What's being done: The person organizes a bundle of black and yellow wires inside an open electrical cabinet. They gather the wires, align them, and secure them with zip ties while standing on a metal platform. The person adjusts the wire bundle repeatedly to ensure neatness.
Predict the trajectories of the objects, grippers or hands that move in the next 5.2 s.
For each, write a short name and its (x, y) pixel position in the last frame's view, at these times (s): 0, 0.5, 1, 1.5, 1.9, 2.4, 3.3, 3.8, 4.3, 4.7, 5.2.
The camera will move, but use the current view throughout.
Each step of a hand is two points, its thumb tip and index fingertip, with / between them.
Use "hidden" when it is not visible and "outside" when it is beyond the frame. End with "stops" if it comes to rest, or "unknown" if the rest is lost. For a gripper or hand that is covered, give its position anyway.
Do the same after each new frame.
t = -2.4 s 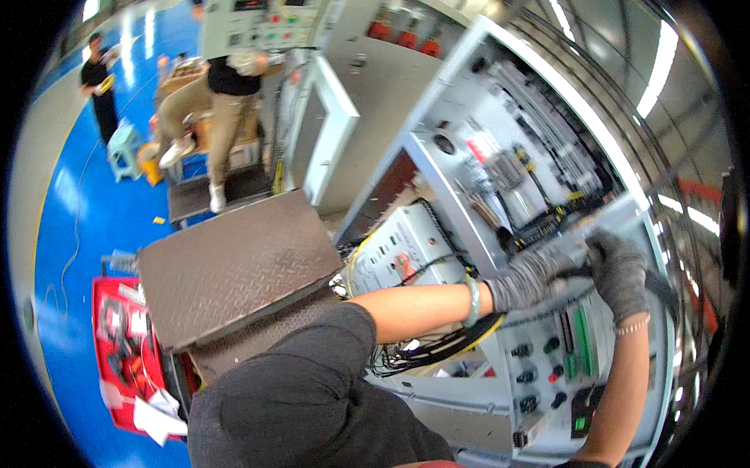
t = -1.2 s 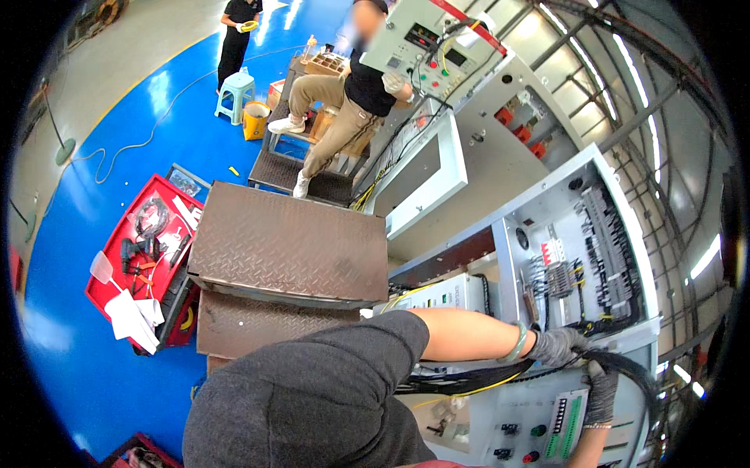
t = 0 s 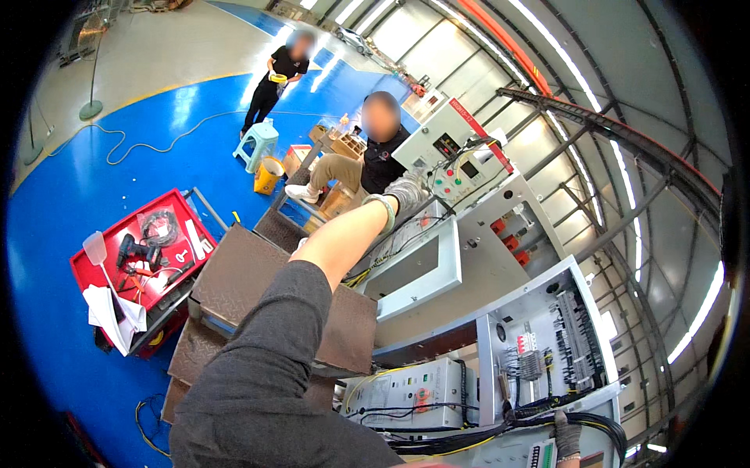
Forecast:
black and yellow wire bundle: (541, 421) (535, 425) (533, 418) (525, 432) (526, 428) (527, 425) (521, 431) (524, 426) stops
left hand: (426, 198)/(421, 176) (410, 216)/(406, 192) (379, 269)/(379, 255) (235, 388)/(237, 386) (233, 371)/(236, 369) (234, 381)/(233, 381) (231, 384)/(234, 381) (357, 256)/(356, 245) (259, 352)/(262, 345) (196, 390)/(196, 386) (369, 223)/(368, 202)

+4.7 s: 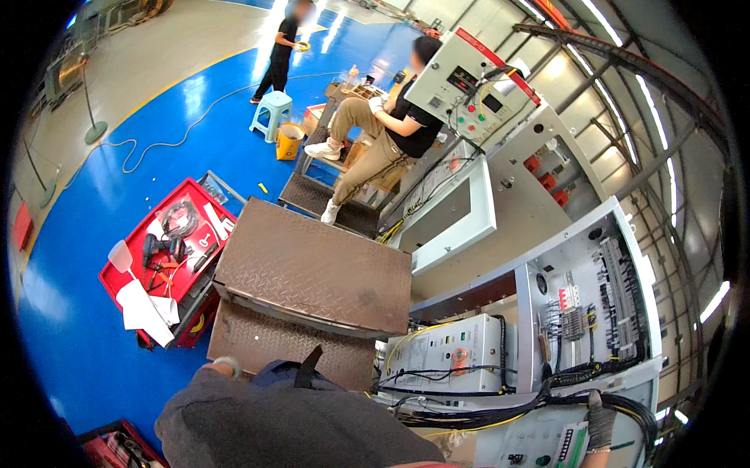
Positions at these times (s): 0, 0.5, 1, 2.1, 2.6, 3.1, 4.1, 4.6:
left hand: (230, 370)/(231, 366) (382, 170)/(379, 147) (272, 332)/(280, 326) (264, 352)/(263, 348) (276, 353)/(275, 352) (270, 359)/(269, 358) (276, 357)/(277, 355) (467, 360)/(472, 354)

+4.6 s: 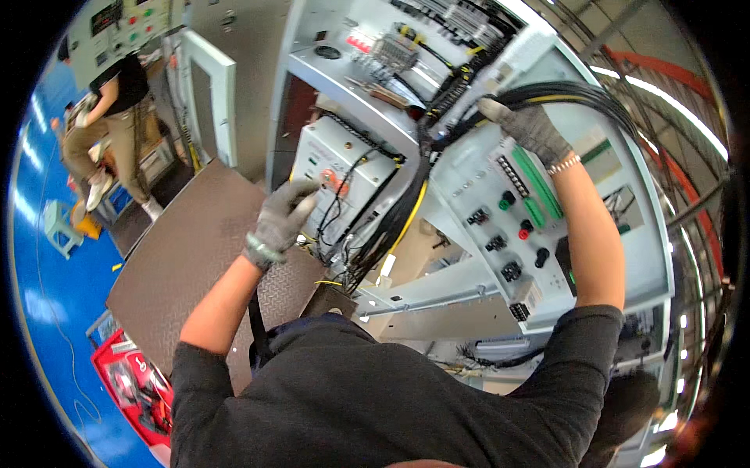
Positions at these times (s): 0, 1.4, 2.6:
single black wire: hidden (303, 122) (422, 131)
left hand: (315, 199)/(315, 187) (273, 124)/(282, 122) (414, 128)/(418, 115)

